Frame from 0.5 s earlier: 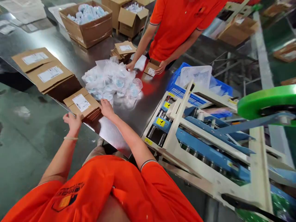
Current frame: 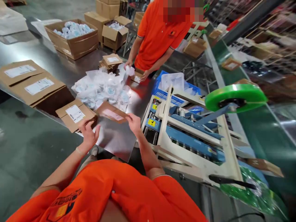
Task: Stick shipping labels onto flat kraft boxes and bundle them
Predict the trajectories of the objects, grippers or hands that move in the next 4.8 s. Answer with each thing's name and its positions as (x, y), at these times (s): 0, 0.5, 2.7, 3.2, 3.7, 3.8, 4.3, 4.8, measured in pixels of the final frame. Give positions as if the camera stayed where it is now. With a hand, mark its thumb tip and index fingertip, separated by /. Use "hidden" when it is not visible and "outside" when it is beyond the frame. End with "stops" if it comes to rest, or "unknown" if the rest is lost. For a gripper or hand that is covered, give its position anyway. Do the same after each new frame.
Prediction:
small labeled kraft box: (112, 113) (121, 129) (105, 127) (120, 130) stops
round item in plastic bag: hidden hidden hidden (119, 116) (120, 122) (120, 123) (121, 130) (121, 127)
left hand: (100, 125)/(95, 118) (123, 125)/(120, 128) (106, 132)/(108, 122) (119, 135)/(118, 123) (122, 134)/(120, 131) (121, 134)/(120, 132) (120, 133)/(121, 128) (119, 129)/(119, 125)
right hand: (125, 116)/(122, 114) (127, 137)/(122, 132) unknown

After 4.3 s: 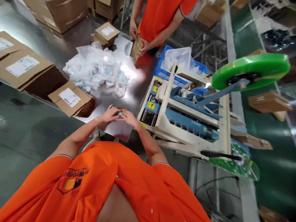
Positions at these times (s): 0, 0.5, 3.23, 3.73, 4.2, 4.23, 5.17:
small labeled kraft box: (70, 97) (70, 97) (111, 102) (117, 116) (120, 120) (121, 120) (122, 110)
left hand: (118, 117)/(120, 112) (118, 113)/(118, 110) (101, 105)/(100, 97) (117, 108)/(112, 113) (124, 109)/(122, 103) (123, 112)/(121, 106) (118, 113)/(108, 105)
right hand: (121, 117)/(120, 117) (125, 114)/(125, 107) (123, 102)/(122, 102) (126, 120)/(120, 116) (119, 116)/(118, 120) (119, 116)/(118, 120) (119, 112)/(123, 107)

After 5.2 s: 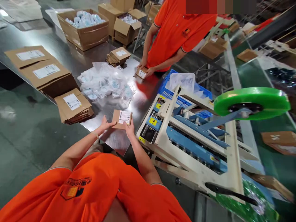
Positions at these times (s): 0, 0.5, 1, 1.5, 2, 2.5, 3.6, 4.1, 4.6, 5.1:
small labeled kraft box: (122, 119) (115, 122) (111, 123) (113, 122) (122, 126) (122, 123) (121, 123) (127, 118) (157, 109) hidden
round item in plastic bag: hidden hidden hidden (109, 101) (124, 117) (123, 119) (122, 122) hidden hidden hidden
left hand: (118, 121)/(110, 112) (111, 128)/(116, 118) (113, 126)/(118, 120) (110, 128)/(116, 117) (121, 128)/(120, 115) (122, 127)/(121, 126) (119, 123)/(120, 119) (126, 120)/(125, 111) (161, 120)/(162, 106) (77, 112)/(71, 105)
right hand: (119, 121)/(124, 117) (95, 88)/(92, 86) (94, 100)/(93, 96) (108, 99)/(105, 93) (127, 123)/(122, 120) (121, 124)/(120, 123) (126, 126)/(126, 117) (129, 133)/(131, 126) (126, 157)/(126, 151) (108, 112)/(105, 111)

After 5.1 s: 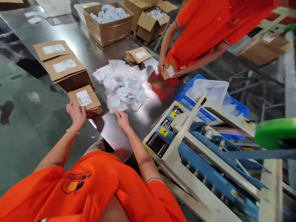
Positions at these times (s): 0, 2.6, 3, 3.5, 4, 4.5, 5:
small labeled kraft box: (84, 99) (116, 120) (113, 121) (124, 127) (127, 123) (127, 125) (125, 125)
round item in plastic bag: hidden hidden (117, 103) (129, 117) (128, 120) (126, 122) (125, 125)
left hand: (86, 109)/(82, 102) (115, 126)/(114, 116) (109, 127)/(114, 115) (123, 130)/(124, 118) (125, 128)/(123, 127) (125, 130)/(128, 124) (122, 127)/(124, 121)
right hand: (116, 114)/(113, 113) (120, 124)/(121, 124) (115, 104)/(112, 103) (129, 125)/(126, 120) (123, 123)/(123, 124) (127, 126)/(125, 127) (128, 130)/(128, 128)

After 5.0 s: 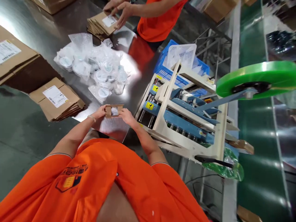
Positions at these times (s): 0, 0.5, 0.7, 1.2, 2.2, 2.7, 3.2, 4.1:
small labeled kraft box: (114, 111) (116, 112) (121, 104) (155, 91) hidden hidden hidden hidden
small labeled kraft box: (55, 97) (55, 97) (55, 97) (55, 97) (77, 92) (119, 110) (68, 93) (117, 112)
small labeled kraft box: hidden hidden hidden hidden hidden (107, 112) (48, 97) (52, 96)
left hand: (112, 114)/(112, 108) (116, 118)/(112, 107) (121, 108)/(118, 98) (160, 103)/(159, 90) (68, 104)/(59, 98) (90, 105)/(83, 97) (73, 115)/(58, 111) (119, 106)/(114, 111)
right hand: (119, 114)/(118, 113) (119, 114)/(117, 108) (122, 120)/(124, 112) (124, 144)/(123, 137) (94, 91)/(94, 91) (129, 113)/(131, 116) (85, 94)/(89, 97) (122, 121)/(118, 115)

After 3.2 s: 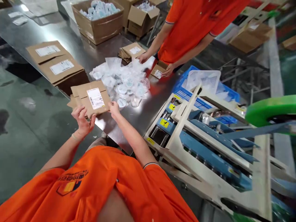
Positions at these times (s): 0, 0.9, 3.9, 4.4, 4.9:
small labeled kraft box: (94, 98) (130, 122) (127, 119) stops
left hand: (95, 115)/(86, 110) (134, 116)/(128, 120) (127, 122)/(127, 121) (126, 121)/(128, 119) (126, 118)/(127, 115)
right hand: (107, 101)/(109, 104) (134, 132)/(131, 125) (128, 117)/(128, 118) (130, 120)/(129, 121) (132, 120)/(135, 113)

